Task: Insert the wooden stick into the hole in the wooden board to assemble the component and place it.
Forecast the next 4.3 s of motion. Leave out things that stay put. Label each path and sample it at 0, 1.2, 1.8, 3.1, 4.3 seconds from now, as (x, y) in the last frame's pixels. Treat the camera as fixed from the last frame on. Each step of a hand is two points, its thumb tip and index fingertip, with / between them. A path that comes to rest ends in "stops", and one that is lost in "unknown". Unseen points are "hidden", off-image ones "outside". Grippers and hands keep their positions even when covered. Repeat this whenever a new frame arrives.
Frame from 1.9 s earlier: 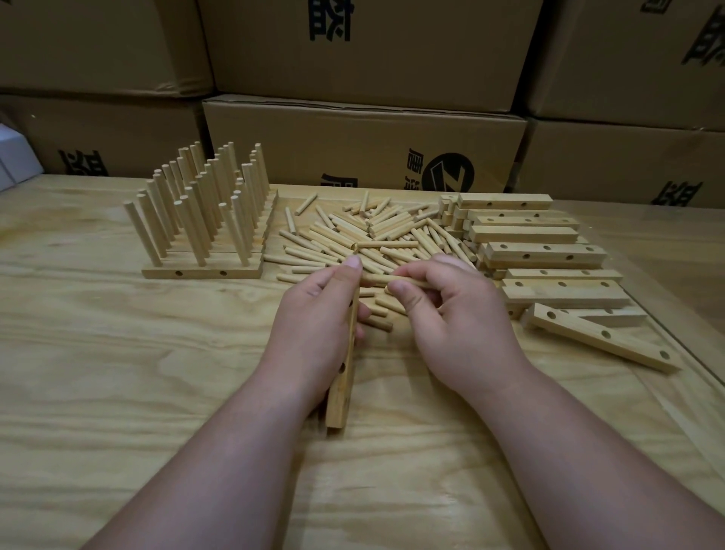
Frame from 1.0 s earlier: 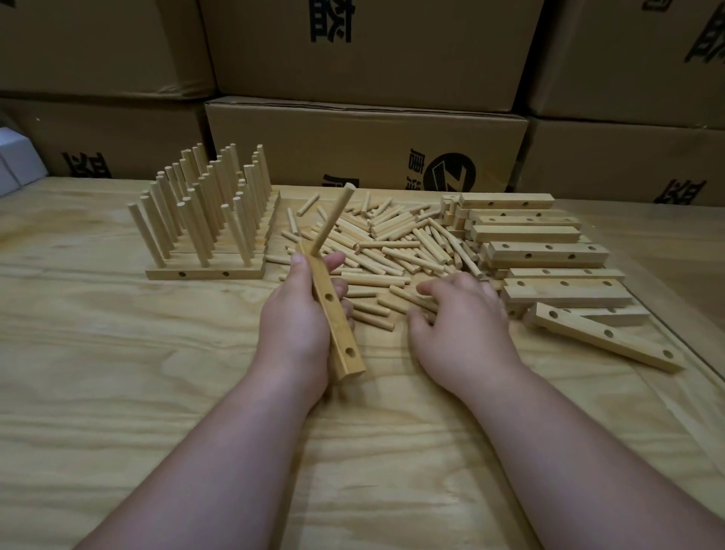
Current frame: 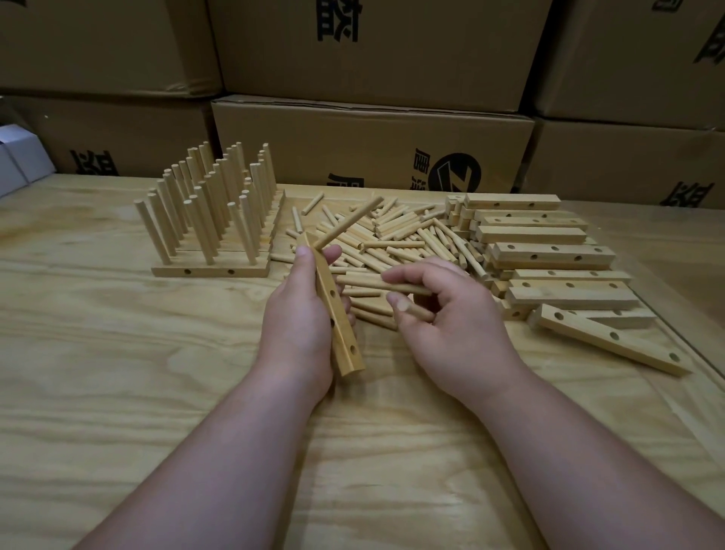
wooden board with holes: (331, 304) (335, 303) (324, 301) (314, 302) (299, 301)
wooden stick: (348, 223) (352, 224) (322, 219) (328, 226) (307, 223)
wooden stick: (391, 286) (373, 271) (351, 260) (353, 272) (342, 265)
wooden stick: (416, 311) (438, 290) (409, 303) (375, 318) (376, 313)
left hand: (302, 244)/(347, 248) (303, 244)/(350, 252) (286, 249)/(332, 253) (276, 245)/(320, 255) (264, 252)/(295, 265)
right hand: (389, 298)/(378, 278) (402, 273)/(423, 223) (409, 265)/(400, 288) (371, 306)/(370, 313) (367, 293)/(368, 301)

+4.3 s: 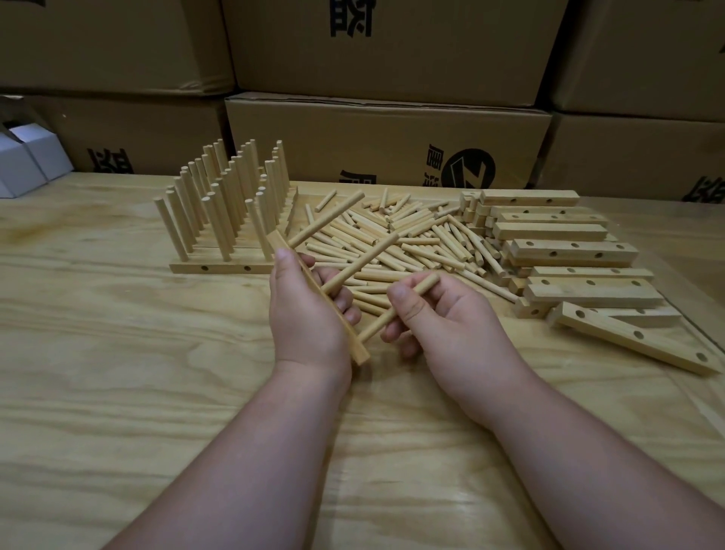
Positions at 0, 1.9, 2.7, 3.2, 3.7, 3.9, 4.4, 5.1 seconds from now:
wooden board with holes: (318, 297) (226, 276) (218, 277) (218, 275) (225, 276) stops
wooden stick: (326, 219) (174, 240) (167, 239) stops
wooden stick: (360, 262) (224, 239) (213, 241) stops
wooden stick: (397, 310) (272, 237) (263, 237) stops
wooden board with holes: (634, 338) (634, 338) (634, 338) (634, 338) (634, 338) (634, 338) (634, 338) (595, 342)
right hand: (387, 290)/(387, 298) (267, 276)/(279, 271) (259, 274)/(272, 270) (260, 272)/(274, 270) (353, 197)/(350, 230) (481, 281)/(469, 295) (466, 289)/(455, 294) (432, 313)/(447, 278)

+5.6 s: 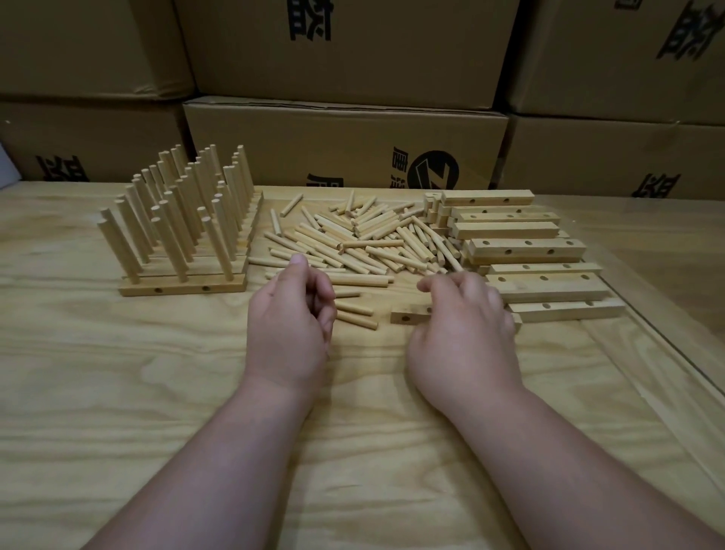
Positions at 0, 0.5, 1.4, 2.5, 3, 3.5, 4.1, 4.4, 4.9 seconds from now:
wooden board with holes: (453, 318) (413, 287) (348, 334) (325, 321) (354, 328) (361, 354) (330, 308) (340, 323) (342, 340)
wooden stick: hidden hidden hidden (399, 320) (421, 291) (390, 305) (377, 297) (382, 280) (380, 292)
left hand: (297, 255)/(330, 297) (320, 264)/(333, 278) (333, 285)/(336, 304) (314, 260)/(344, 280) (334, 272)/(345, 264) (354, 291)/(367, 278) (304, 246)/(332, 251) (325, 257)/(345, 259) (343, 262)/(362, 274)
right hand: (427, 321)/(418, 279) (411, 291)/(411, 269) (363, 344)/(336, 311) (385, 319)/(390, 302) (411, 286)/(411, 276) (368, 321)/(352, 277) (370, 303)/(376, 324) (388, 286)/(377, 289) (386, 295)/(370, 302)

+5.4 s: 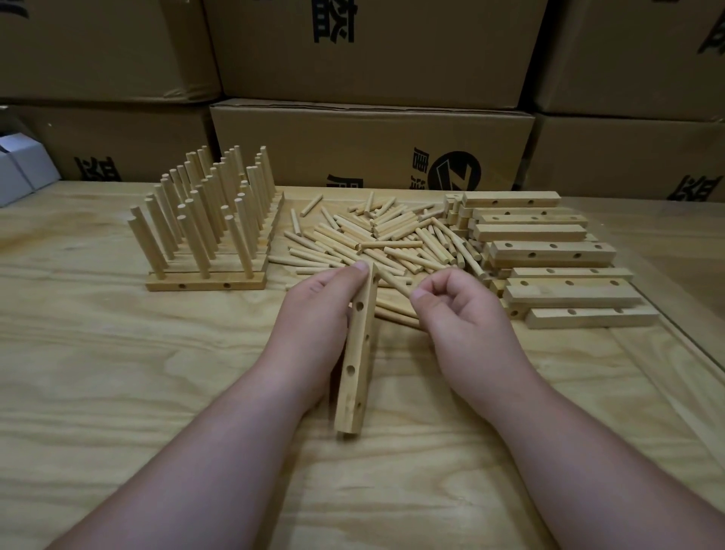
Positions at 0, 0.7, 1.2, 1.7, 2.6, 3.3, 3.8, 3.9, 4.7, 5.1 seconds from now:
wooden board with holes: (358, 344) (349, 344) (348, 345) (357, 328) (344, 299) (345, 302) (348, 304) (348, 304) (356, 277) (330, 271)
wooden stick: (404, 289) (414, 294) (413, 299) (423, 282) (395, 226) (397, 239) (403, 250) (403, 250) (418, 228) (368, 202)
wooden stick: hidden (402, 309) (402, 309) (402, 309) (389, 296) (393, 300) (394, 303) (395, 304) (400, 286) (379, 252)
wooden stick: hidden (406, 322) (406, 322) (406, 322) (393, 309) (391, 308) (394, 310) (395, 310) (401, 313) (406, 312)
left hand: (367, 259)/(384, 286) (371, 260)/(381, 279) (379, 266)/(384, 276) (373, 259)/(393, 283) (329, 251)/(366, 256) (338, 251)/(369, 254) (343, 251)/(375, 261) (344, 251)/(375, 263) (349, 250)/(386, 261) (315, 248)/(361, 273)
right hand: (413, 287)/(414, 300) (407, 288)/(410, 280) (412, 290)/(405, 317) (446, 260)/(432, 267) (398, 300)/(390, 293) (400, 300)/(391, 289) (402, 301)/(391, 296) (400, 301)/(392, 297) (410, 281)/(401, 280) (433, 280)/(422, 277)

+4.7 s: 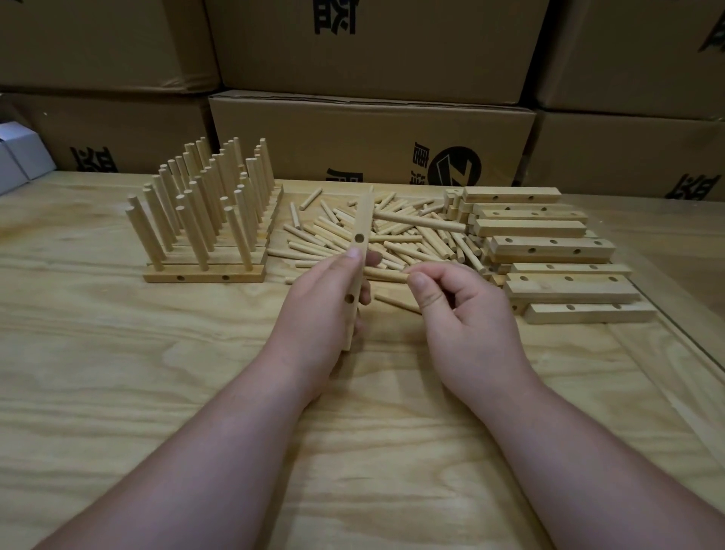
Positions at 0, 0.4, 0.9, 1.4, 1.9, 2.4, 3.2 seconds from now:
wooden board with holes: (357, 270) (330, 264) (318, 260) (313, 257) (325, 260) (326, 258) (336, 254)
wooden stick: (419, 221) (369, 194) (343, 183) (353, 190) (376, 202) (381, 204) (333, 173)
wooden stick: (402, 277) (381, 244) (359, 231) (366, 242) (380, 258) (382, 263) (384, 208)
wooden stick: (402, 305) (406, 305) (385, 287) (368, 304) (379, 318) (379, 322) (420, 254)
left hand: (350, 242)/(386, 254) (316, 240)/(362, 266) (299, 235)/(357, 258) (302, 232)/(342, 254) (319, 235)/(341, 270) (319, 233)/(348, 256) (351, 241)/(352, 239)
right hand: (411, 275)/(402, 273) (433, 274)/(423, 271) (403, 289)/(394, 283) (389, 306)/(378, 296) (370, 320)/(363, 314) (364, 320)/(361, 323) (396, 276)/(391, 282)

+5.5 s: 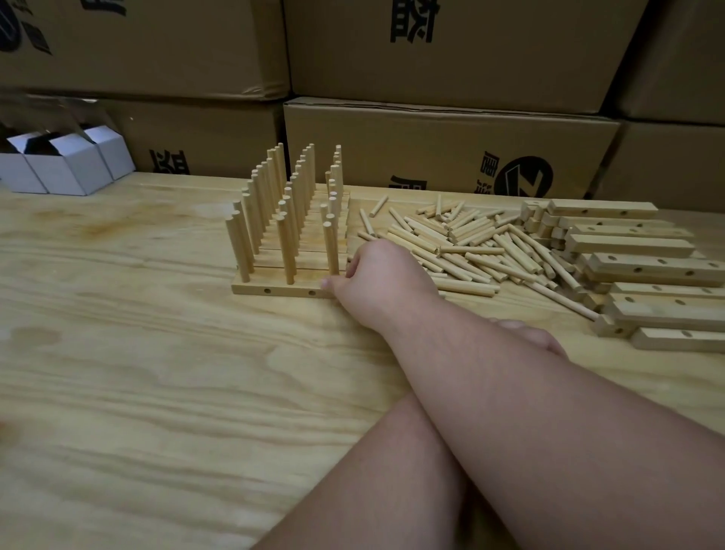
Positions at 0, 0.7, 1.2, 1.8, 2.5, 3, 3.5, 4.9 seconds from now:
wooden board with holes: (677, 313) (677, 313) (686, 312) (626, 284) (501, 302) (470, 284) (445, 304) (454, 319)
right hand: (326, 272)/(349, 281) (543, 270)/(549, 267) (659, 323)/(619, 290) (585, 283)/(584, 252) (537, 282)/(521, 290) (546, 277)/(533, 282) (541, 297)/(538, 294) (539, 319)/(501, 306)

